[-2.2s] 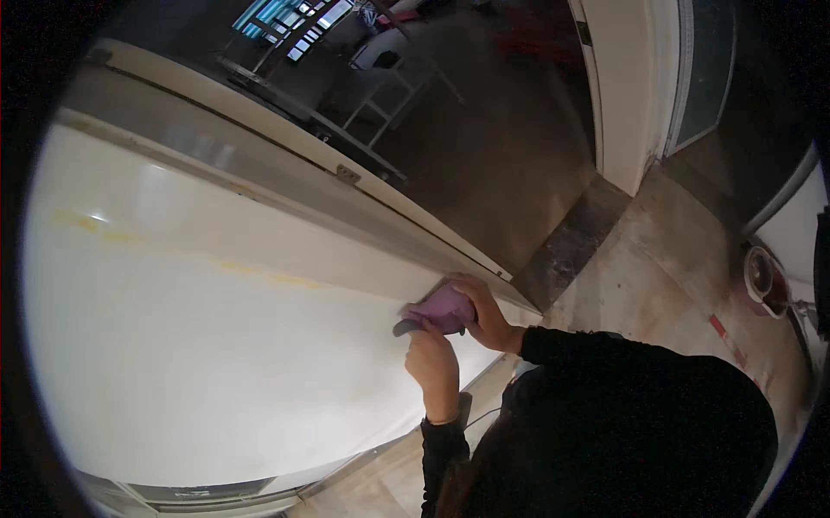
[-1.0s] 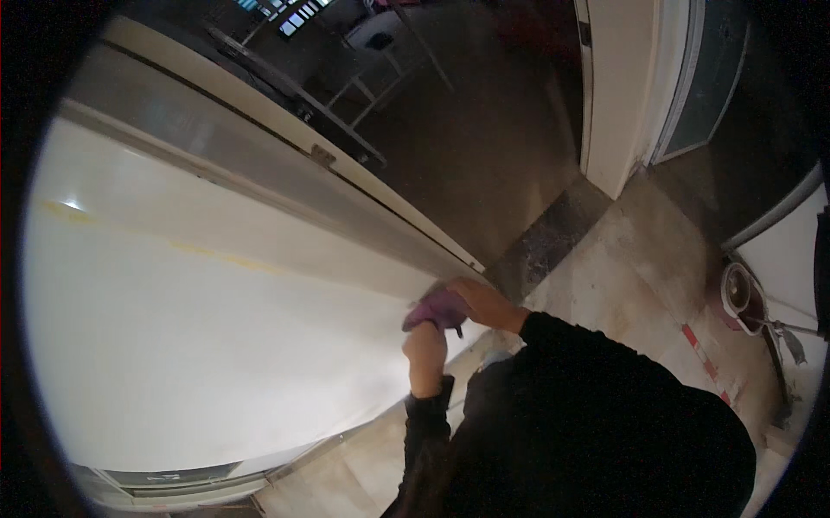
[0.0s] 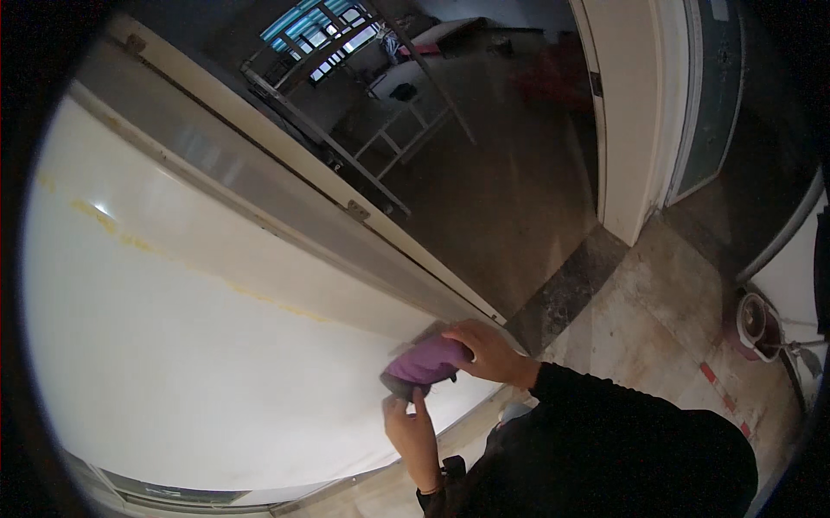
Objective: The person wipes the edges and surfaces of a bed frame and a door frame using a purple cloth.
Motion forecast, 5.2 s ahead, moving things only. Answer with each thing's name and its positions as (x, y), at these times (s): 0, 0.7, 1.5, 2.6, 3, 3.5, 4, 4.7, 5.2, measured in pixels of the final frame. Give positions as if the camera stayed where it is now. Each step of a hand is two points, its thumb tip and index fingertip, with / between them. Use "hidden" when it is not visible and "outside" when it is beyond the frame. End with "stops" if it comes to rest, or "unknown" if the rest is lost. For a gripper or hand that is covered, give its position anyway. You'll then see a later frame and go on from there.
purple cloth with dark trim: (425, 363) (414, 339) (419, 347) (422, 298) (406, 301) (418, 296) (452, 320) (432, 329) (449, 325)
left hand: (417, 391)/(412, 394) (397, 358)/(384, 343) (421, 362)/(407, 372) (421, 310)/(427, 312) (411, 313)/(412, 307) (414, 306)/(422, 312) (445, 330)/(441, 345) (427, 342)/(427, 352) (447, 340)/(438, 354)
right hand: (457, 359)/(444, 334) (436, 340)/(421, 317) (429, 345)/(439, 325) (420, 297)/(433, 285) (405, 300)/(421, 287) (424, 290)/(438, 292) (459, 308)/(474, 330) (440, 317)/(460, 343) (454, 317)/(480, 341)

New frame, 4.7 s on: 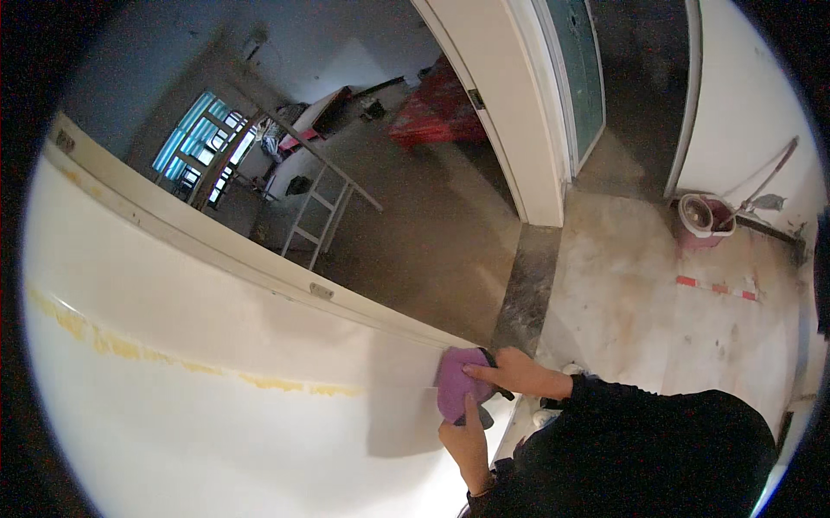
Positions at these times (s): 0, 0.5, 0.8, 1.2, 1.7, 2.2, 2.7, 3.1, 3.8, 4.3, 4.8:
purple cloth with dark trim: (463, 383) (474, 371) (465, 377) (478, 382) (641, 358) (666, 390) (615, 273) (637, 273) (650, 246) (567, 152) (507, 71)
left hand: (468, 397)/(470, 407) (481, 385)/(477, 403) (475, 391)/(476, 407) (486, 397)/(479, 418) (511, 415)/(510, 417) (568, 372)/(562, 376) (601, 276)/(597, 286) (574, 263)/(574, 269) (477, 155)/(476, 161) (490, 121)/(492, 132) (471, 72)/(480, 80)
right hand: (467, 367)/(494, 381) (477, 361)/(510, 369) (466, 368)/(494, 367) (480, 374)/(513, 375) (653, 352)/(652, 357) (684, 382)/(682, 391) (624, 263)/(630, 270) (646, 263)/(650, 276) (655, 245)/(659, 250) (578, 145)/(579, 161) (517, 65)/(522, 73)

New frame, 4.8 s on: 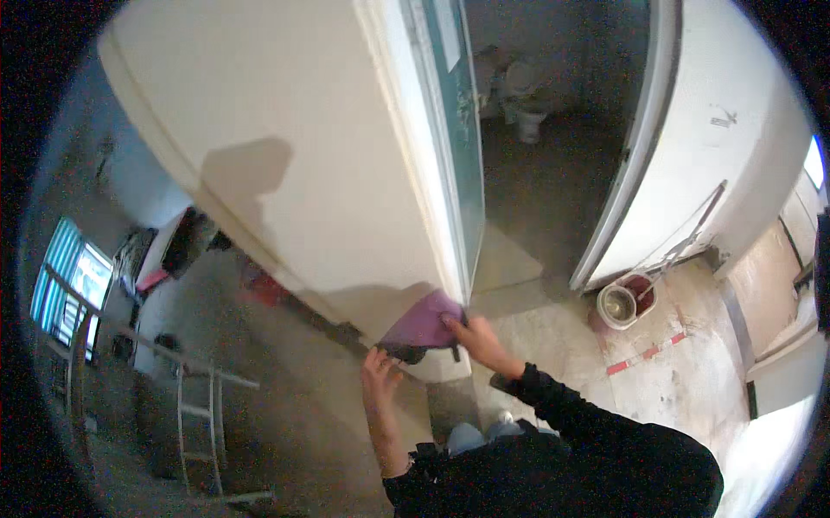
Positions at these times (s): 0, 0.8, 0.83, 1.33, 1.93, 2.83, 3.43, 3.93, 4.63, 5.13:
purple cloth with dark trim: (423, 325) (334, 270) (333, 267) (353, 271) (381, 297) (351, 289) (356, 289) (365, 283) (389, 295) (393, 295)
left hand: (361, 363)/(372, 347) (326, 298)/(341, 283) (322, 294)/(339, 282) (316, 278)/(340, 281) (349, 302)/(365, 313) (328, 296)/(340, 306) (329, 298)/(340, 313) (342, 293)/(346, 324) (364, 298)/(364, 327) (370, 293)/(366, 326)
right hand: (445, 317)/(448, 315) (339, 272)/(358, 265) (338, 270)/(357, 263) (363, 283)/(371, 271) (389, 301)/(406, 302) (363, 290)/(373, 310) (364, 292)/(375, 309) (378, 282)/(378, 295) (405, 291)/(408, 295) (409, 288)/(408, 311)

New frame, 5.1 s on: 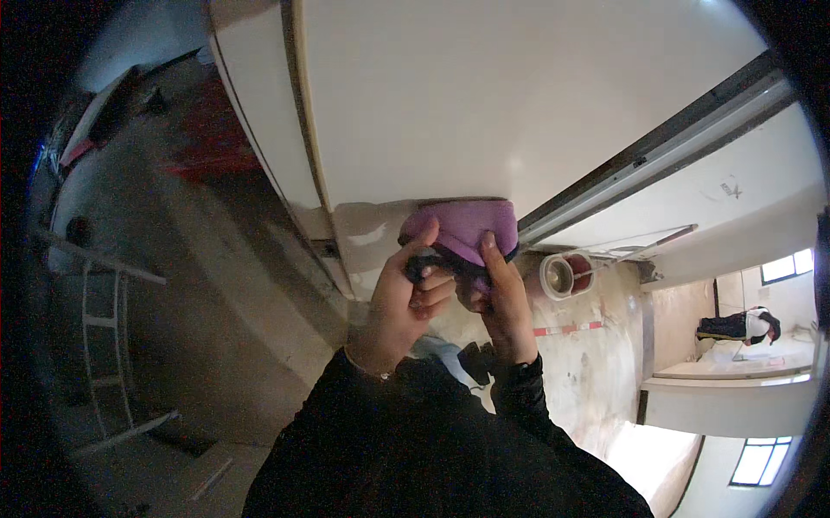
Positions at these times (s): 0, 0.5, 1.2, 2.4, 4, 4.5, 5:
purple cloth with dark trim: (460, 237) (446, 250) (439, 260) (267, 233) (422, 360) (441, 311) (459, 312)
left hand: (420, 222)/(409, 274) (405, 235)/(397, 279) (402, 244)/(394, 284) (244, 256)/(250, 264) (392, 382)/(393, 350) (411, 354)/(392, 346) (304, 247)/(296, 243)
right hand: (488, 235)/(467, 262) (467, 249)/(453, 273) (459, 258)/(445, 290) (494, 330)/(482, 345) (422, 361)/(432, 311) (447, 332)/(451, 305) (472, 322)/(460, 319)

